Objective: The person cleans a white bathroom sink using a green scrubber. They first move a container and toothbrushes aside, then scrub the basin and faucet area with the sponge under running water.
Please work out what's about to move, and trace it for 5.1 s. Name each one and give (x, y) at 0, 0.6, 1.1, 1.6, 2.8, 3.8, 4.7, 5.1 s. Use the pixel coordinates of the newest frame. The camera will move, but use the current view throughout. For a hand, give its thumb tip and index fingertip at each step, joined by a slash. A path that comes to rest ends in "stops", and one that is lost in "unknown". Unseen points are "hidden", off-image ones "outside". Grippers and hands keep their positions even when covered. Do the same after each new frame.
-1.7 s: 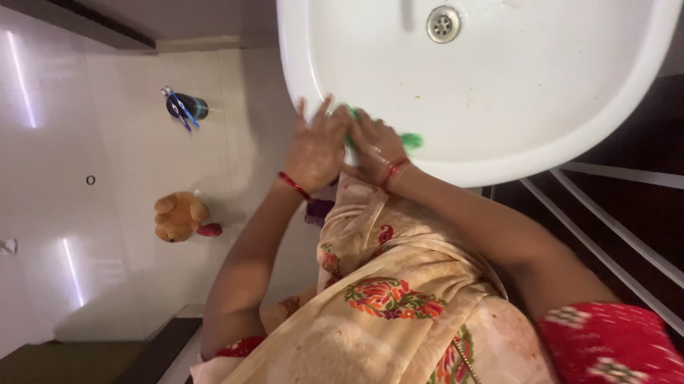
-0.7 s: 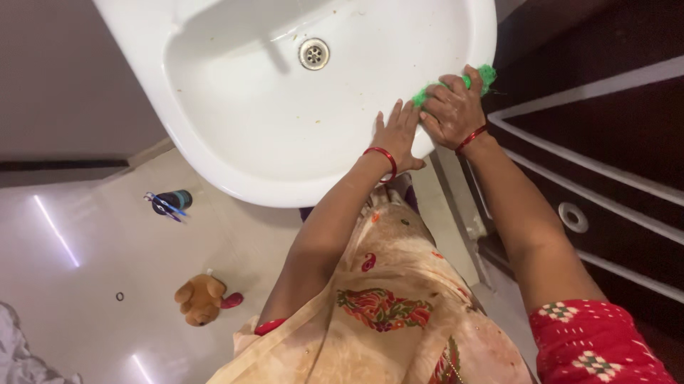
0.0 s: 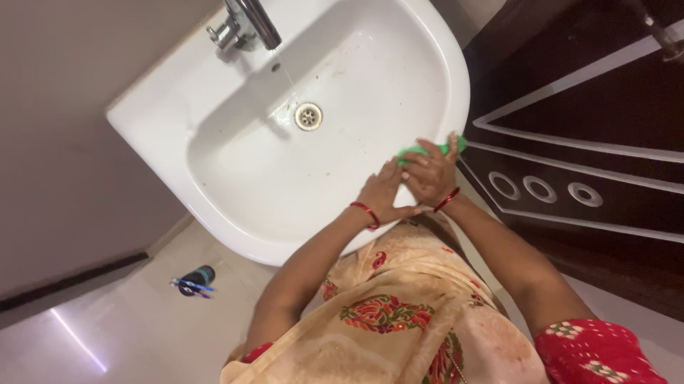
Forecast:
green scrubber pad: (427, 151) (431, 78) outside outside outside (402, 8) outside outside
left hand: (419, 215)/(402, 165) (447, 135)/(420, 92) (389, 28)/outside (399, 57)/(375, 7) (347, 34)/outside (402, 67)/(380, 20) (371, 14)/outside (319, 24)/outside
right hand: (404, 172)/(402, 166) (426, 90)/(444, 51) outside (381, 3)/outside (311, 1)/outside (400, 35)/outside outside (303, 8)/outside

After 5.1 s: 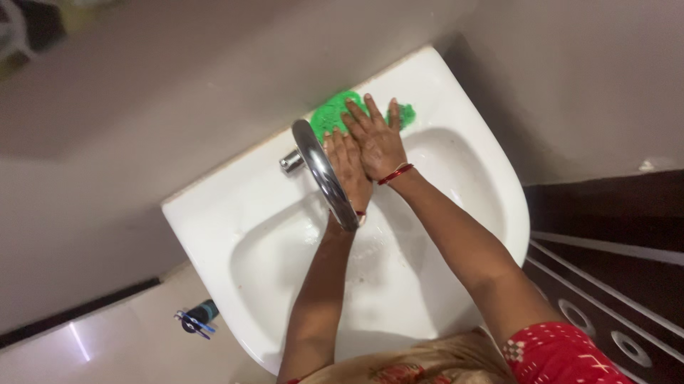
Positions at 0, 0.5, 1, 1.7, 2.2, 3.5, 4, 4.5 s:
green scrubber pad: (344, 115) (418, 113) (470, 196) (439, 177) (452, 250) (388, 268) (447, 206) (470, 205)
left hand: (361, 156)/(346, 129) (421, 157)/(419, 126) (464, 233)/(463, 200) (435, 213)/(433, 180) (435, 289)/(447, 260) (377, 295)/(382, 279) (434, 244)/(443, 217) (451, 243)/(466, 217)
right hand: (349, 138)/(345, 114) (425, 142)/(425, 113) (463, 232)/(475, 199) (452, 207)/(436, 180) (458, 278)/(456, 258) (393, 303)/(388, 271) (462, 239)/(455, 229) (480, 226)/(478, 215)

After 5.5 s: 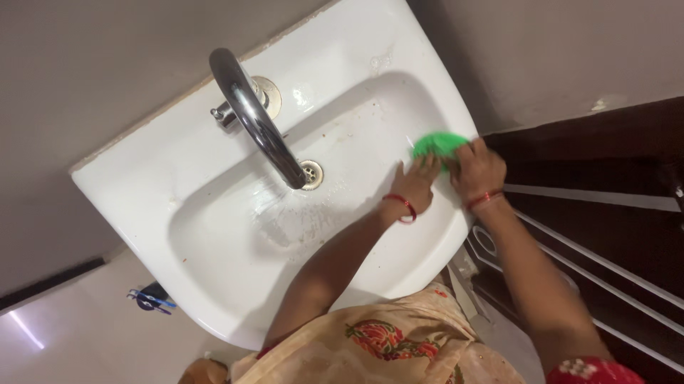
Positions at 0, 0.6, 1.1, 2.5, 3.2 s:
green scrubber pad: (441, 148) (441, 149) (432, 149) (428, 167) (371, 242)
left hand: (426, 192)/(438, 158) (422, 189)/(439, 161) (416, 186)/(431, 162) (406, 187)/(423, 172) (357, 252)/(372, 245)
right hand: (450, 160)/(460, 158) (452, 162)/(459, 163) (450, 165)/(443, 161) (437, 174)/(453, 166) (385, 250)/(391, 245)

